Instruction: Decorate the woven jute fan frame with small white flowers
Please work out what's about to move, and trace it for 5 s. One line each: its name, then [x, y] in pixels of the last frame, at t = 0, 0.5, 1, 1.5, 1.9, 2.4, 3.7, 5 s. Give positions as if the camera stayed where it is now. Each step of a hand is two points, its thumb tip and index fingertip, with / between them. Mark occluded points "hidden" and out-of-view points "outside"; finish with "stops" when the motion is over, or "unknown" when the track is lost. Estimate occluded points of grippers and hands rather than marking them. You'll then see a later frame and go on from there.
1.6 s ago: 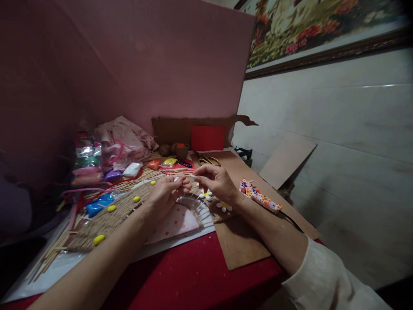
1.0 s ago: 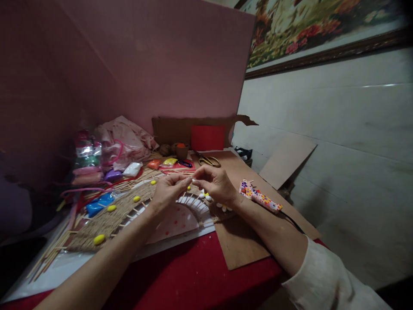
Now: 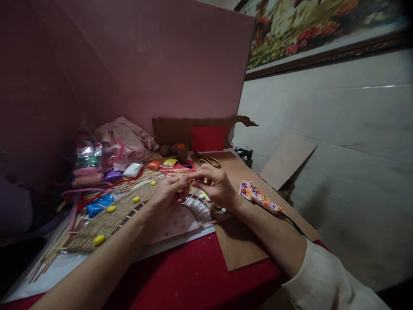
left hand: [192, 178]/[189, 187] [190, 175]/[190, 182] [188, 173]/[185, 185] [190, 176]/[190, 177] [188, 175]/[190, 178] [189, 176]/[192, 176] [192, 177]/[189, 181] [198, 182]/[195, 182]
right hand: [192, 183]/[187, 180] [195, 176]/[193, 176] [198, 173]/[196, 173] [200, 171]/[197, 172] [199, 172]/[196, 173] [199, 172]/[196, 173] [189, 183]/[190, 183] [194, 176]/[196, 178]

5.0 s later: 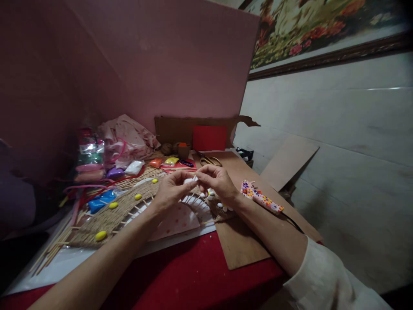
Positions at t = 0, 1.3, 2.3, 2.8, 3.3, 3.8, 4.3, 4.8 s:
left hand: [200, 180]/[197, 180] [186, 172]/[184, 176] [193, 175]/[189, 186] [194, 177]/[193, 181] [192, 177]/[193, 175] [194, 181]/[191, 175] [194, 177]/[189, 180] [195, 179]/[194, 179]
right hand: [196, 174]/[198, 176] [199, 173]/[200, 174] [192, 182]/[195, 179] [191, 184]/[190, 168] [202, 168]/[199, 173] [211, 161]/[205, 167] stops

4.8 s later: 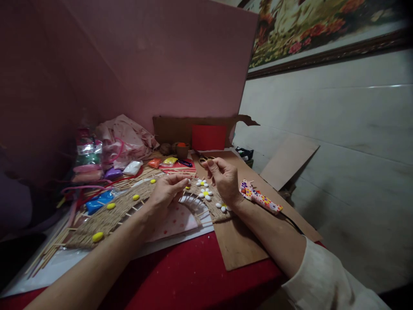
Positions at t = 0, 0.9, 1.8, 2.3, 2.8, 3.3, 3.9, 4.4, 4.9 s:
left hand: [193, 179]/[191, 179] [192, 175]/[190, 181] [191, 173]/[188, 180] [189, 173]/[188, 179] [187, 172]/[189, 178] [188, 174]/[191, 176] [192, 179]/[190, 175] [190, 178]/[188, 177] [190, 174]/[187, 184]
right hand: [209, 160]/[202, 166] [203, 163]/[201, 171] [202, 165]/[200, 174] [199, 170]/[197, 172] [199, 169]/[202, 179] [195, 173]/[196, 182] [196, 172]/[199, 181] [191, 180]/[193, 183] [190, 183]/[190, 182]

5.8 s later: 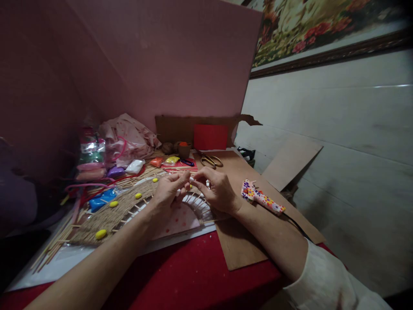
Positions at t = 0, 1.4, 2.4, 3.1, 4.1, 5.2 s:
small white clay petal: [191, 179] [203, 182] [205, 180] [207, 179] [207, 180] [201, 180]
left hand: [193, 172]/[189, 185] [190, 174]/[189, 184] [207, 184]/[201, 186] [208, 185]/[204, 187] [203, 182]/[203, 182] [196, 179]/[201, 179]
right hand: [193, 182]/[194, 182] [206, 185]/[207, 184] [207, 173]/[209, 176] stops

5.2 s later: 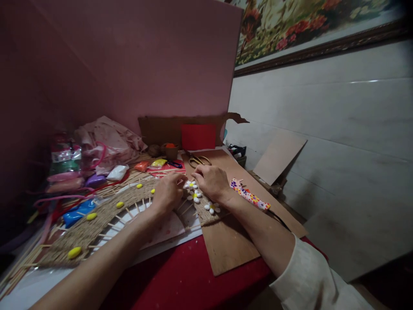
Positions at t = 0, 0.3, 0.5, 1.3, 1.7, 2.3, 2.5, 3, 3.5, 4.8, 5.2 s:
left hand: [182, 183]/[188, 182] [186, 191]/[192, 191] [185, 191]/[192, 192] [181, 191]/[191, 190] [181, 192]/[190, 189] [183, 192]/[189, 192] [183, 192]/[189, 192] [183, 192]/[190, 192] [185, 194]/[192, 193] [167, 182]/[171, 183] [176, 190]/[183, 190]
right hand: [193, 174]/[195, 176] [194, 174]/[195, 176] [193, 174]/[195, 176] [193, 174]/[195, 176] [193, 175]/[195, 177] [194, 177]/[190, 178] [194, 176]/[190, 178] [195, 175]/[191, 175] [197, 173]/[192, 173] [203, 178]/[199, 176] [203, 177]/[200, 174]

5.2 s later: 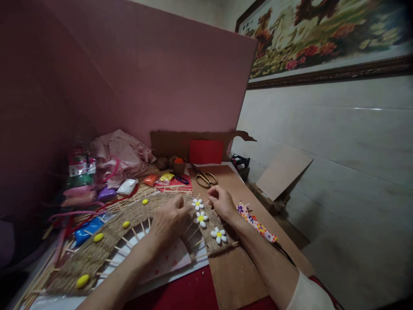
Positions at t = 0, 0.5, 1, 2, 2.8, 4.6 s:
orange clay lump: [178, 160] [178, 160] [178, 160] [178, 160] [178, 160] [161, 167]
left hand: [185, 212]/[191, 211] [192, 214]/[198, 212] [189, 212]/[197, 209] [187, 211]/[193, 212] [180, 180]/[182, 181] [165, 163]/[162, 165]

